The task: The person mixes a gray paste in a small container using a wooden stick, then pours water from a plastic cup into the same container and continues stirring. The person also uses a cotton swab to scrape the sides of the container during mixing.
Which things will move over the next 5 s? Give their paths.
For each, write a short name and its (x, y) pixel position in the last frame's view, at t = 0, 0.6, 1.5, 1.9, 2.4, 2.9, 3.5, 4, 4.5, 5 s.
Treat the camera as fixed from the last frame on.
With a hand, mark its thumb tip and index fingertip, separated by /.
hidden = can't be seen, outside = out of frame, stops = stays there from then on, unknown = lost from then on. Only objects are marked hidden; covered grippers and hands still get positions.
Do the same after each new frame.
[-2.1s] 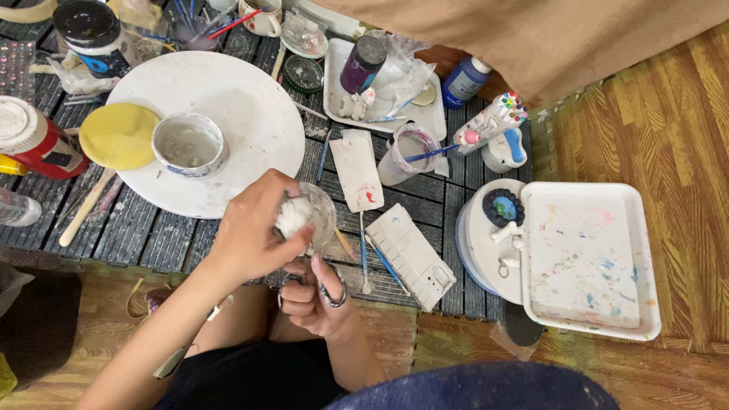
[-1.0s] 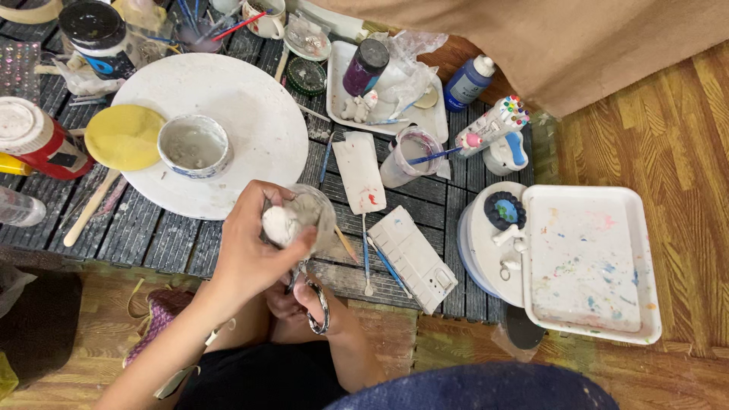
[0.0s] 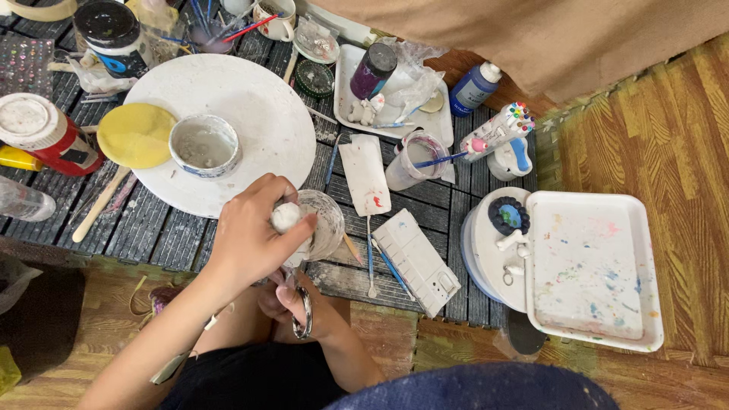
metal scissors: (296, 289) (289, 288) (302, 290) (307, 292) (326, 274) (322, 274) (314, 282) (319, 274) (374, 258) (374, 258)
lump of pale gray clay: (290, 224) (289, 218) (305, 220) (305, 234) (310, 243) (309, 242) (316, 224) (295, 200) (327, 234) (315, 224)
left hand: (311, 218)/(290, 205) (309, 204)/(287, 189) (321, 225)/(311, 201) (321, 239)/(309, 220) (325, 259)/(320, 208) (320, 260)/(326, 207) (329, 234)/(328, 185) (315, 206)/(302, 165) (339, 242)/(346, 202) (289, 209)/(298, 193)
right hand: (280, 286)/(268, 274) (275, 303)/(268, 288) (281, 290)/(286, 291) (292, 295)/(292, 299) (323, 284)/(293, 293) (331, 279)/(285, 296) (299, 305)/(299, 288) (306, 299)/(308, 291) (357, 267)/(374, 262) (358, 271)/(374, 259)

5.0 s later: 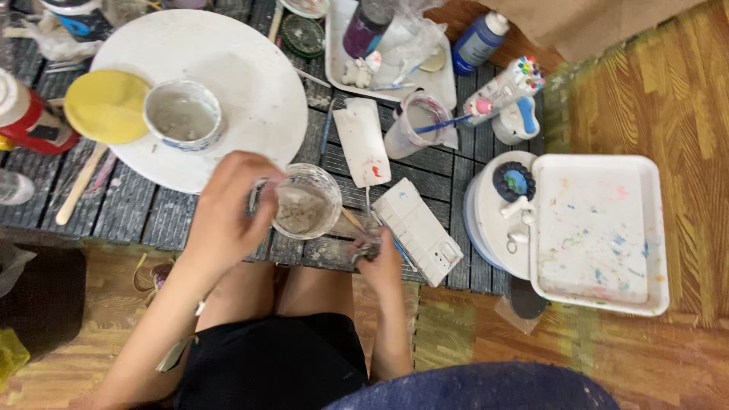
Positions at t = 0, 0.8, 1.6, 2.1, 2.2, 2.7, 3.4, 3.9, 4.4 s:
metal scissors: (368, 233) (364, 228) (380, 233) (387, 245) (388, 242) (349, 214) (353, 194) stops
lump of pale gray clay: (300, 207) (300, 207) (300, 207) (310, 242) (311, 238) (306, 228) hidden hidden hidden
clay-smeared plastic cup: (305, 202) (305, 202) (305, 202) (314, 249) (314, 245) (311, 237) (308, 232) (313, 240) (320, 243)
left hand: (266, 194)/(275, 177) (259, 217)/(262, 209) (321, 244)/(273, 156) (308, 243)/(302, 210) (307, 239)/(302, 205) (304, 234)/(294, 197) (297, 238)/(292, 200) (302, 244)/(296, 203) (303, 245)/(297, 204)
right hand: (352, 248)/(368, 235) (353, 241)/(371, 232) (365, 246)/(380, 239) (366, 244)/(383, 244) (365, 244)/(384, 242) (347, 249)/(360, 215) (297, 247)/(314, 218) (314, 253)/(322, 231) (332, 236)/(330, 232)

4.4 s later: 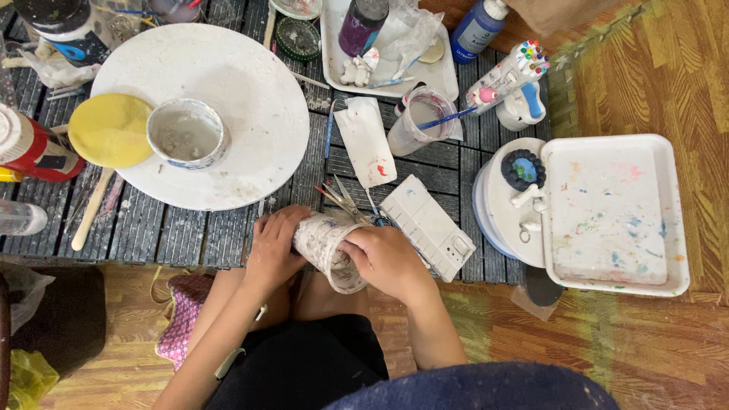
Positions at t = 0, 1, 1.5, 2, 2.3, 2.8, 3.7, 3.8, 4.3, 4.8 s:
lump of pale gray clay: hidden (352, 260) (353, 221) (320, 282) (316, 229) (305, 229) stops
clay-smeared plastic cup: (330, 248) (326, 245) (326, 227) (322, 272) (322, 231) (312, 233) (307, 223) stops
clear plastic cup of cloudy water: (420, 122) (420, 122) (420, 122) (420, 122) (420, 122) (420, 122) (426, 121) (425, 120) (420, 157) (370, 195)
blue paintbrush: (448, 117) (448, 117) (448, 117) (448, 117) (448, 117) (448, 117) (451, 115) (451, 114) (447, 146) (398, 181)
left hand: (313, 251)/(305, 211) (314, 251)/(302, 210) (315, 249)/(295, 205) (309, 248)/(297, 218) (309, 244)/(292, 207) (320, 243)/(294, 205) (319, 247)/(289, 206) (319, 248)/(289, 206) (319, 247)/(292, 204) (321, 245)/(289, 200)
right hand: (341, 244)/(340, 240) (340, 270)/(344, 247) (370, 225)/(389, 216) (384, 237)/(393, 239) (346, 257)/(347, 248) (316, 248)/(315, 240) (404, 128)/(453, 101) (407, 127)/(458, 101) (393, 166)/(459, 135) (354, 218)/(396, 172)

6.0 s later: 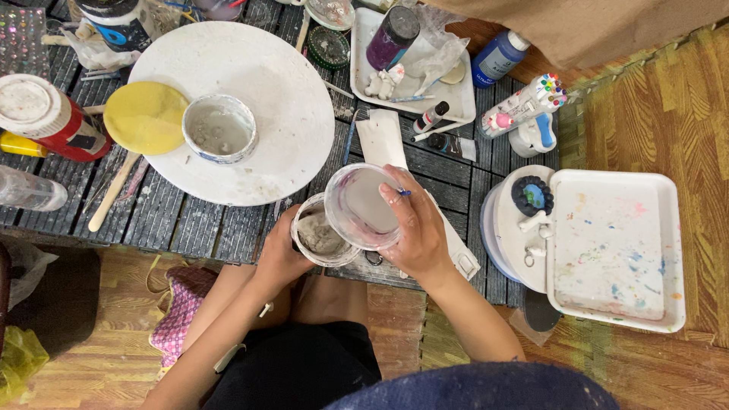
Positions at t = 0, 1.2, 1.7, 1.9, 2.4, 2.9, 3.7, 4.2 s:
lump of pale gray clay: (318, 233) (319, 235) (321, 239) (321, 240) (319, 245) (324, 251) (319, 243) (320, 242)
clay-smeared plastic cup: (322, 232) (324, 234) (326, 238) (326, 240) (325, 245) (331, 254) (322, 247) (324, 241)
clear plastic cup of cloudy water: (368, 206) (366, 205) (372, 209) (374, 209) (374, 211) (403, 212) (398, 218) (386, 220)
blue paintbrush: (400, 192) (390, 195) (395, 200) (397, 201) (400, 202) (429, 197) (427, 204) (413, 213)
left hand: (329, 251)/(304, 205) (329, 251)/(304, 206) (328, 253)/(308, 208) (328, 253)/(309, 209) (331, 257)/(313, 207) (332, 272)/(319, 214) (330, 270)/(315, 212) (346, 267)/(316, 209)
right hand: (356, 222)/(386, 186) (356, 216)/(375, 190) (364, 220)/(383, 196) (363, 221)/(383, 198) (363, 226)/(387, 200) (366, 239)/(430, 192) (364, 248)/(420, 204) (366, 237)/(400, 215)

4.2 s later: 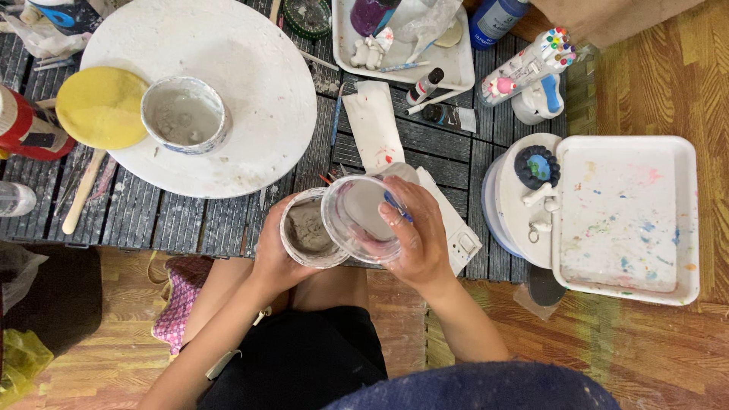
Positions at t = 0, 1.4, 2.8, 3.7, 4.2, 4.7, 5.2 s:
lump of pale gray clay: (308, 231) (314, 229) (317, 224) (314, 230) (311, 236) (323, 259) (317, 250)
clay-smeared plastic cup: (312, 230) (319, 227) (323, 224) (319, 231) (319, 241) (324, 260) (319, 251)
clear plastic cup of cloudy water: (368, 215) (365, 200) (375, 192) (454, 129) (448, 129) stops
blue paintbrush: (398, 207) (382, 209) (406, 174) (477, 125) stops
left hand: (338, 256)/(301, 197) (327, 242)/(303, 200) (327, 244)/(299, 198) (326, 259)/(318, 199) (321, 253)/(304, 206) (325, 269)/(321, 221) (327, 260)/(319, 212)
right hand: (354, 227)/(387, 206) (353, 210)/(365, 202) (354, 214)/(402, 166) (432, 140)/(486, 116) (340, 263)/(355, 201) (336, 277)/(333, 260) (328, 262)/(326, 253)

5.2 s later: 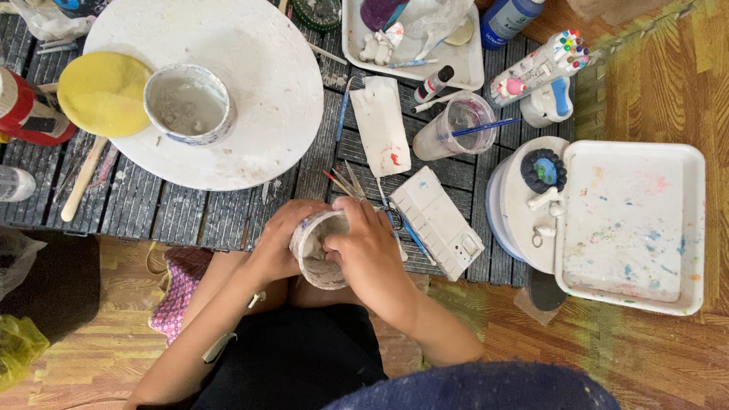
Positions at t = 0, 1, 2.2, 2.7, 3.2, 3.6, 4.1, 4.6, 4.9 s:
lump of pale gray clay: (320, 247) hidden (315, 242) (308, 223) (308, 218) (307, 212) (309, 209) (313, 203) (313, 213)
clay-smeared plastic cup: (322, 248) (318, 244) (319, 245) (312, 230) (316, 226) (313, 216) (315, 212) (320, 202) (316, 217)
left hand: (330, 258)/(323, 209) (322, 254)/(313, 202) (321, 253)/(314, 207) (319, 253)/(302, 195) (314, 239)/(296, 193) (315, 247)/(289, 188) (314, 240)/(287, 188) (312, 233)/(286, 183) (316, 250)/(289, 187)
right hand: (331, 259)/(329, 250) (308, 256)/(316, 237) (338, 233)/(330, 220) (345, 235)/(350, 201) (288, 255)/(349, 191) (284, 251)/(322, 183) (287, 239)/(327, 186) (278, 232)/(324, 183) (287, 263)/(306, 196)

